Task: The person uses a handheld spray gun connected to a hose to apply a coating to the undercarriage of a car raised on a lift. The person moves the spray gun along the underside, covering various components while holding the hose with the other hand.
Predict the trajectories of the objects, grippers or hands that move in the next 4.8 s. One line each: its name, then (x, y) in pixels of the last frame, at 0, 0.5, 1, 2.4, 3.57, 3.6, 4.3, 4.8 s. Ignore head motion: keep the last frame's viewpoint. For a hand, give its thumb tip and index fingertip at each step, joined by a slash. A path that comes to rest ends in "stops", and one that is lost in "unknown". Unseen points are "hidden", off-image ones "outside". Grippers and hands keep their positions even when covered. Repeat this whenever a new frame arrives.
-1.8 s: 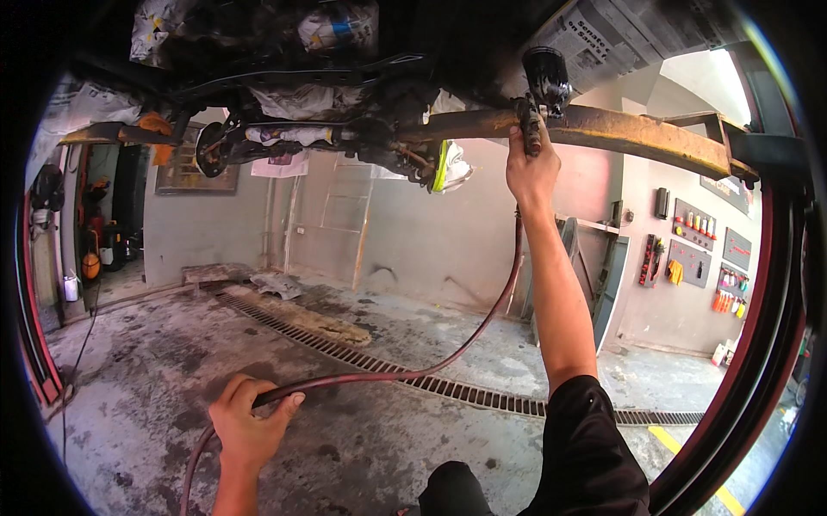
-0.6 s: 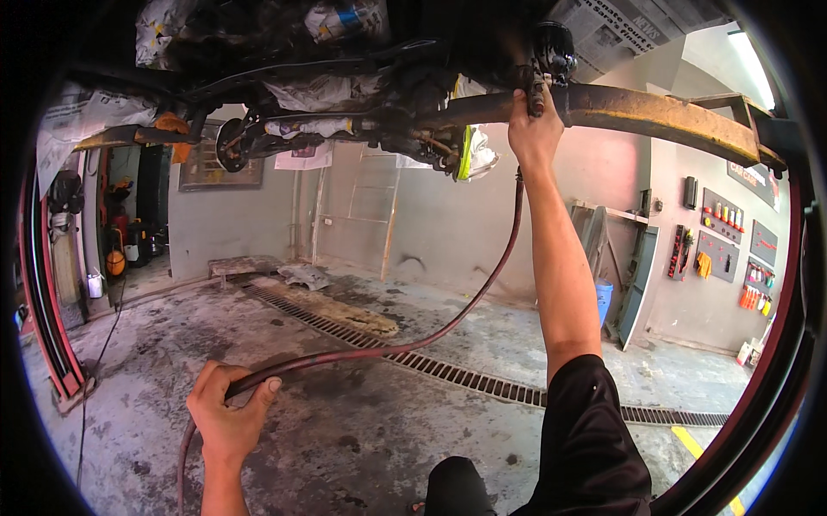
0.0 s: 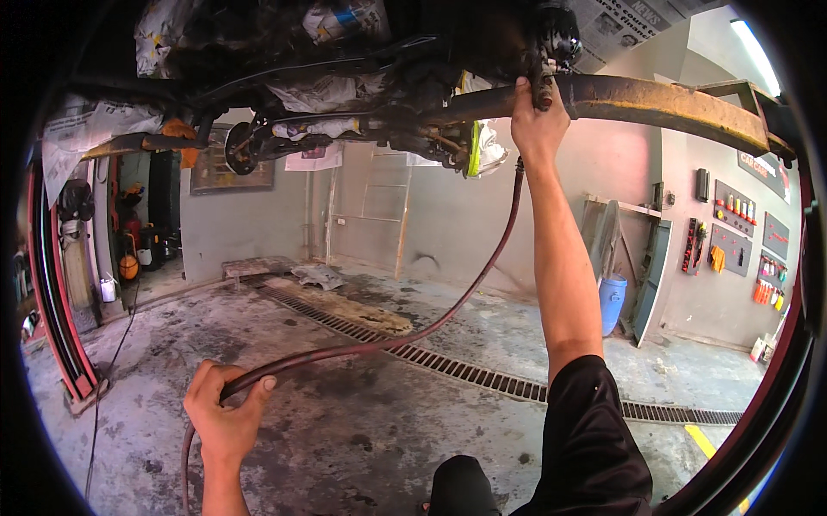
metal spray gun with paint cup: (545, 67) (526, 77) (524, 74) (538, 82) (529, 88) (526, 89) (535, 82) (549, 75)
red air hose: (392, 342) (385, 349) (374, 351) (354, 341) (367, 358) (368, 358) (361, 368) (358, 368)
left hand: (269, 382)/(243, 380) (260, 383)/(239, 382) (250, 378)/(223, 377) (247, 373)/(215, 382) (276, 421)/(241, 447) (276, 426)/(241, 453) (268, 439)/(232, 472) (267, 445)/(232, 479)
right hand: (519, 79)/(538, 68) (502, 90)/(520, 85) (503, 84)/(515, 76) (516, 83)/(509, 88) (516, 91)/(501, 88) (512, 95)/(498, 91) (524, 85)/(507, 82) (542, 78)/(524, 68)

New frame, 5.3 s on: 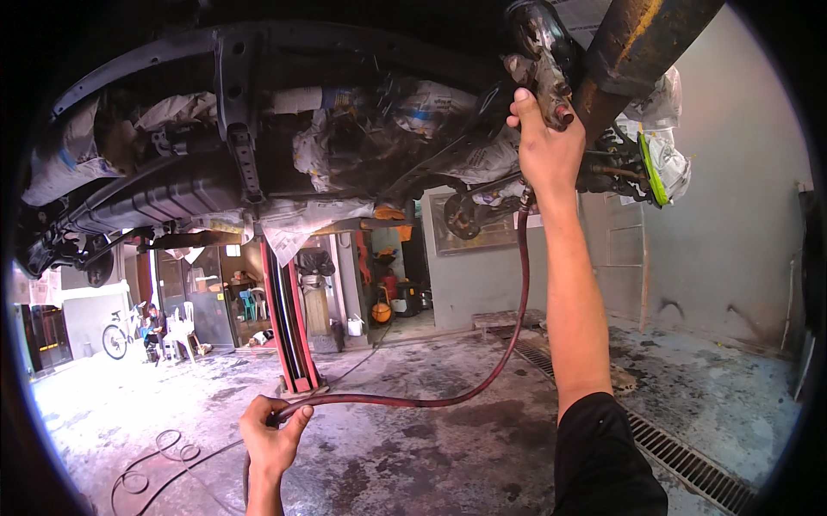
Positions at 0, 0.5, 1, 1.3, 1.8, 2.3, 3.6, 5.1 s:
metal spray gun with paint cup: (548, 75) (513, 51) (497, 43) (524, 61) (383, 34) (319, 21) (455, 25) (420, 19)
red air hose: (429, 402) (407, 412) (395, 424) (397, 437) (351, 435) (344, 434) (358, 408) (385, 427)
left hand: (308, 409)/(287, 414) (293, 413)/(272, 421) (277, 418)/(258, 421) (275, 415)/(259, 415) (248, 415)/(236, 415) (248, 416)/(236, 416) (286, 393)/(273, 391) (318, 400)/(305, 396)
right hand: (520, 93)/(519, 96) (480, 63)/(478, 67) (464, 67)/(462, 69) (492, 88)/(494, 93) (352, 70)/(363, 73) (294, 65)/(305, 57) (432, 56)/(450, 60) (405, 74)/(440, 35)

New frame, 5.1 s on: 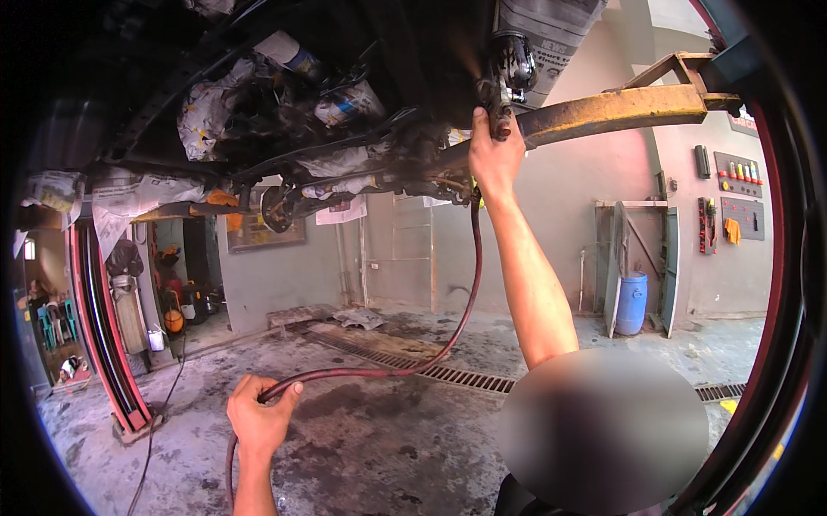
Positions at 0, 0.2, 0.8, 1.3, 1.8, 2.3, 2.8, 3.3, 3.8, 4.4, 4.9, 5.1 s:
metal spray gun with paint cup: (503, 90) (500, 98) (514, 71) (515, 84) (506, 113) (503, 98) (497, 97) (507, 68) (536, 17) (534, 33) (528, 22) (520, 38)
red air hose: (393, 373) (396, 376) (401, 370) (405, 368) (411, 375) (409, 375) (400, 379) (401, 380) (408, 372) (405, 379) (394, 372) (392, 376)
left hand: (295, 388)/(273, 392) (298, 388)/(275, 392) (298, 391)/(275, 394) (303, 391)/(281, 394) (313, 394)/(292, 396) (309, 397)/(288, 399) (297, 404)/(276, 407) (289, 404)/(270, 408) (292, 404)/(272, 408) (289, 404)/(268, 408) (282, 404)/(260, 408) (281, 404)/(259, 409)
right hand: (478, 110)/(495, 98) (479, 117)/(495, 102) (484, 90)/(507, 71) (492, 103)/(515, 89) (484, 137)/(503, 121) (484, 123)/(503, 106) (479, 122)/(503, 105) (486, 96)/(513, 74) (499, 50)/(535, 28) (501, 66)/(529, 41) (492, 54)/(518, 36) (487, 72)/(514, 53)

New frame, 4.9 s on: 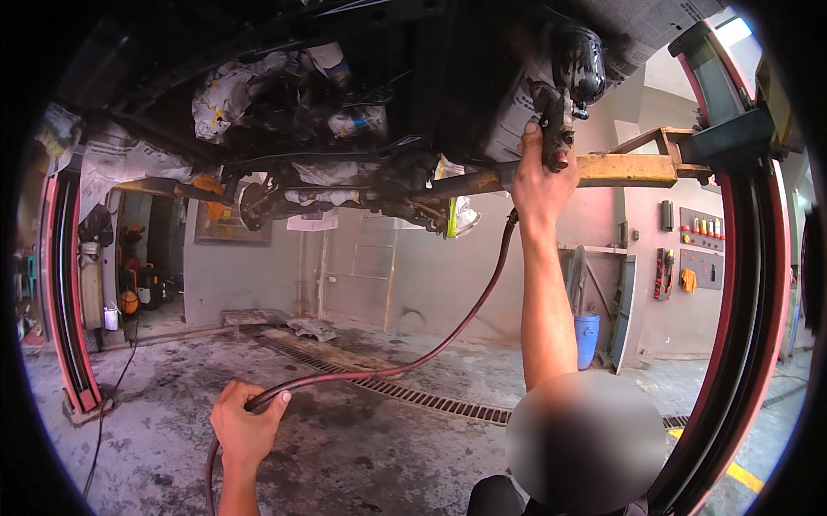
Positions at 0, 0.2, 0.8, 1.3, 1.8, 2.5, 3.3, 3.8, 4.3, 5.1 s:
metal spray gun with paint cup: (562, 106) (551, 115) (547, 116) (556, 114) (547, 138) (478, 156) (504, 148) (486, 140) (511, 157) (521, 189)
red air hose: (395, 372) (393, 376) (391, 381) (386, 375) (353, 381) (294, 393) (279, 421) (301, 441) (305, 442) (337, 450)
left hand: (283, 397)/(260, 400) (282, 398)/(259, 401) (284, 399)/(260, 401) (280, 399)/(255, 400) (259, 403)/(236, 406) (243, 438)/(221, 455) (286, 488)/outside (309, 506)/outside (329, 514)/outside (349, 509)/outside
right hand: (530, 125)/(549, 113) (520, 136)/(540, 124) (519, 139)/(533, 124) (528, 133)/(523, 138) (525, 150)/(515, 148) (470, 164)/(457, 153) (511, 155)/(500, 143) (495, 146)/(482, 131) (518, 165)/(504, 155) (524, 205)/(516, 201)

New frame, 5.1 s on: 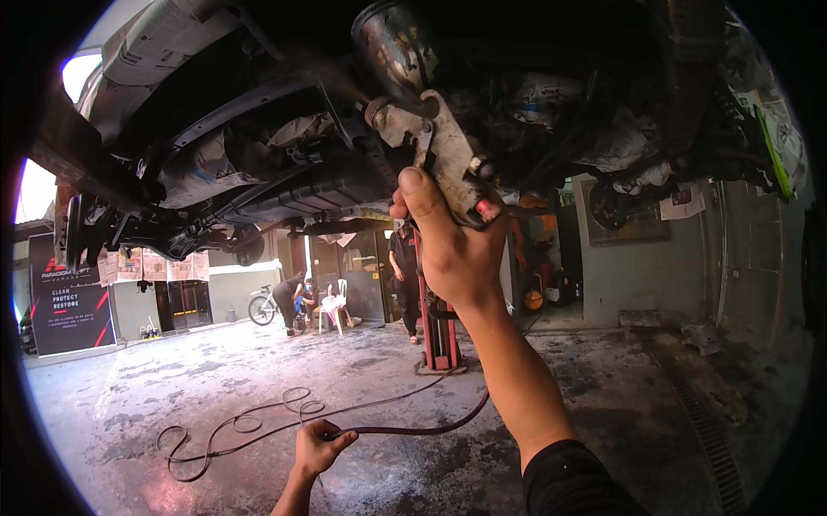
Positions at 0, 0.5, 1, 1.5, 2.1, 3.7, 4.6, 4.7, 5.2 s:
metal spray gun with paint cup: (430, 132) (427, 141) (429, 126) (430, 144) (470, 127) (427, 164) (460, 234) (469, 239) (499, 183)
red air hose: (429, 432) (434, 436) (427, 432) (428, 434) (435, 435) (431, 447) (447, 474) (456, 471) (447, 413)
left hand: (355, 435)/(335, 438) (360, 439)/(341, 441) (355, 440)/(336, 443) (357, 441)/(339, 444) (359, 439)/(341, 442) (357, 448)/(338, 450) (360, 460)/(343, 460) (367, 453)/(351, 453) (377, 368)/(366, 365)
right hand: (409, 174)/(398, 181) (408, 185)/(404, 186) (402, 187)/(397, 163) (406, 204)/(397, 198) (451, 164)/(439, 175) (407, 202)/(404, 200) (440, 267)/(443, 252) (453, 272)/(452, 263) (483, 210)/(489, 206)

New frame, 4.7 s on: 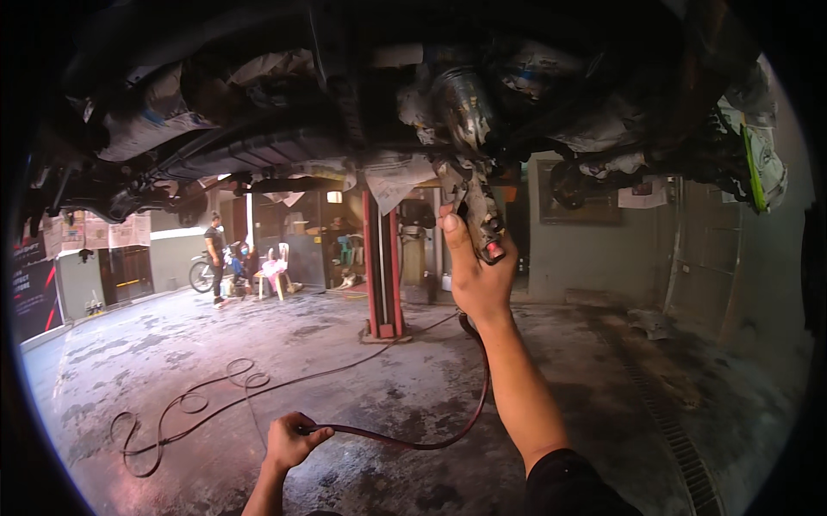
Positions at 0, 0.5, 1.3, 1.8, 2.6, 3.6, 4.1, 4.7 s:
metal spray gun with paint cup: (472, 183) (508, 128) (419, 74) (470, 64) (381, 95) (468, 77) (446, 78) (435, 76)
red air hose: (429, 446) (416, 383) (397, 373) (393, 372) (389, 377) (384, 376) (375, 383) (372, 382)
left hand: (331, 432)/(312, 432) (334, 333)/(321, 330) (322, 318)/(314, 313) (316, 316)/(308, 313) (319, 318)/(308, 315) (313, 317)/(305, 315) (309, 322)/(300, 322) (309, 321)/(300, 321)
right hand: (451, 218)/(447, 210) (485, 154)/(488, 153) (399, 95)/(413, 104) (445, 86)/(460, 92) (357, 121)/(382, 116) (449, 111)/(477, 89) (430, 110)/(456, 96) (424, 107)/(447, 105)

